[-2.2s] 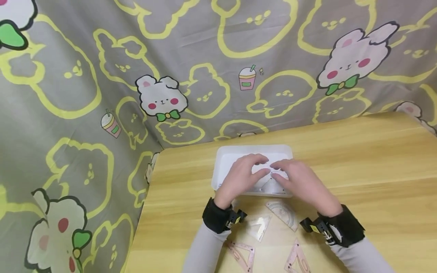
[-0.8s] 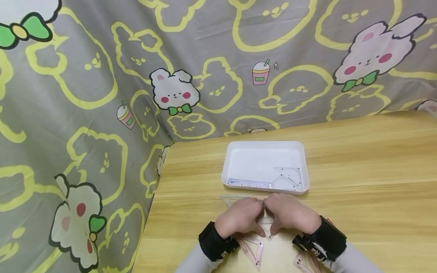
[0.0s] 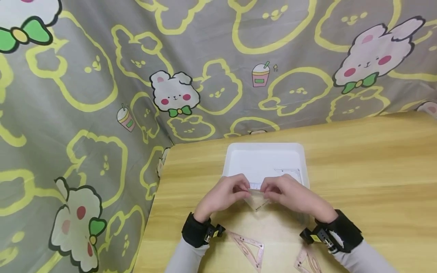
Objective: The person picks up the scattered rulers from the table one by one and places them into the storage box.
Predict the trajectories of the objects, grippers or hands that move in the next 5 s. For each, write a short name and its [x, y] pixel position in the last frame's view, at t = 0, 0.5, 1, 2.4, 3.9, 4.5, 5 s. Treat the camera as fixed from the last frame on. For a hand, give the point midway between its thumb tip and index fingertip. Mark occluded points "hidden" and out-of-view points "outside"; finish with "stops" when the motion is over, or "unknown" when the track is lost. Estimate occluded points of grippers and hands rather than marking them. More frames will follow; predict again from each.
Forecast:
clear isosceles set square: [257, 200] [239, 174] [235, 172] [238, 175] [238, 175] [238, 175] hidden
clear narrow set square: [232, 201] [232, 201] [232, 201] [232, 201] [233, 217] [244, 194] [262, 170]
left hand: [255, 194] [242, 162] [239, 158] [234, 161] [239, 214] [241, 193] [261, 170]
right hand: [268, 197] [256, 176] [249, 171] [248, 171] [238, 209] [250, 189] [273, 167]

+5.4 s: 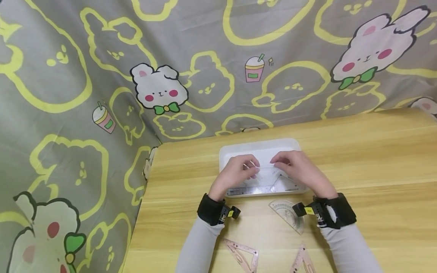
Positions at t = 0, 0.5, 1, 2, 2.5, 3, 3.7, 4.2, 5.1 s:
clear narrow set square: [265, 173] [263, 175] [261, 175] [250, 167] [251, 167] [248, 168] [248, 171] [247, 171] [242, 172]
left hand: [264, 169] [261, 169] [259, 167] [259, 155] [254, 162] [249, 159] [250, 164] [250, 163] [239, 153]
right hand: [278, 165] [278, 164] [274, 168] [258, 171] [261, 157] [263, 168] [261, 174] [258, 173] [267, 162]

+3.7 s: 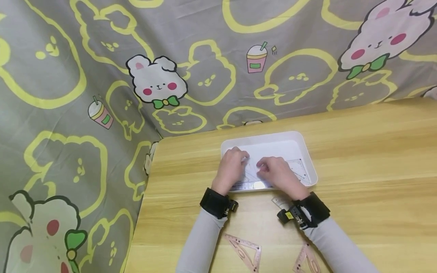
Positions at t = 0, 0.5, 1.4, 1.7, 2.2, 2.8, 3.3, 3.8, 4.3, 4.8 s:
pink isosceles set square: [307, 261] [307, 261] [307, 261] [307, 261] [307, 261] [313, 260] [309, 260] [282, 199] [272, 165] [271, 166]
left hand: [252, 160] [252, 158] [241, 148] [276, 163] [306, 209] [319, 264] [317, 264] [290, 198] [275, 164] [271, 163]
right hand: [263, 170] [260, 168] [270, 157] [274, 174] [304, 227] [317, 270] [317, 262] [300, 203] [286, 166] [285, 163]

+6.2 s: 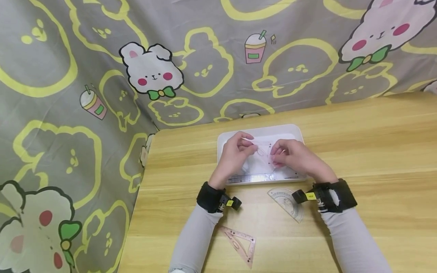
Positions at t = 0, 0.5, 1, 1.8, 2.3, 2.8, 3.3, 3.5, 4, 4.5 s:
pink isosceles set square: [265, 152] [264, 154] [268, 160] [268, 163] stops
pink narrow set square: [242, 244] [242, 244] [242, 244] [242, 244] [242, 244] [242, 244] [242, 241] [243, 241] [246, 236] [253, 173]
left hand: [260, 144] [262, 145] [269, 153] [265, 152] [265, 150] [246, 173] [242, 245] [243, 248] [243, 237] [250, 176]
right hand: [277, 156] [276, 151] [280, 153] [279, 155] [272, 164] [247, 211] [249, 248] [251, 253] [253, 235] [268, 169]

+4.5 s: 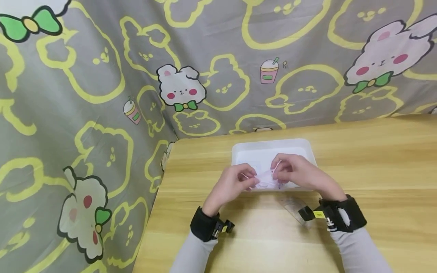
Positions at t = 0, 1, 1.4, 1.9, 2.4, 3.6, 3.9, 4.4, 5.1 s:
pink narrow set square: [265, 179] [282, 158] [278, 157] stops
clear protractor: [294, 209] [294, 209] [294, 209] [294, 209] [294, 209] [299, 217] [294, 220] [284, 240] [285, 242]
left hand: [262, 180] [272, 150] [268, 149] [269, 153] [270, 157] [307, 222] [302, 225] [288, 235] [292, 243]
right hand: [278, 174] [297, 153] [294, 152] [292, 152] [292, 152] [306, 221] [304, 226] [302, 224] [287, 235]

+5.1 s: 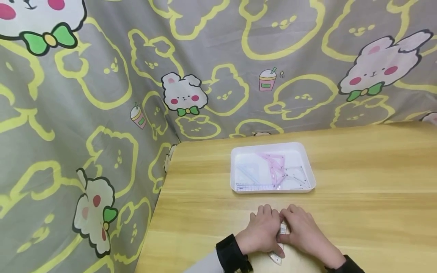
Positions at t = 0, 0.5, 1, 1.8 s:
clear protractor: [279, 241] [269, 225] [256, 171] [253, 162]
left hand: [286, 242] [274, 213] [257, 165] [251, 153]
right hand: [282, 234] [283, 214] [267, 170] [263, 156]

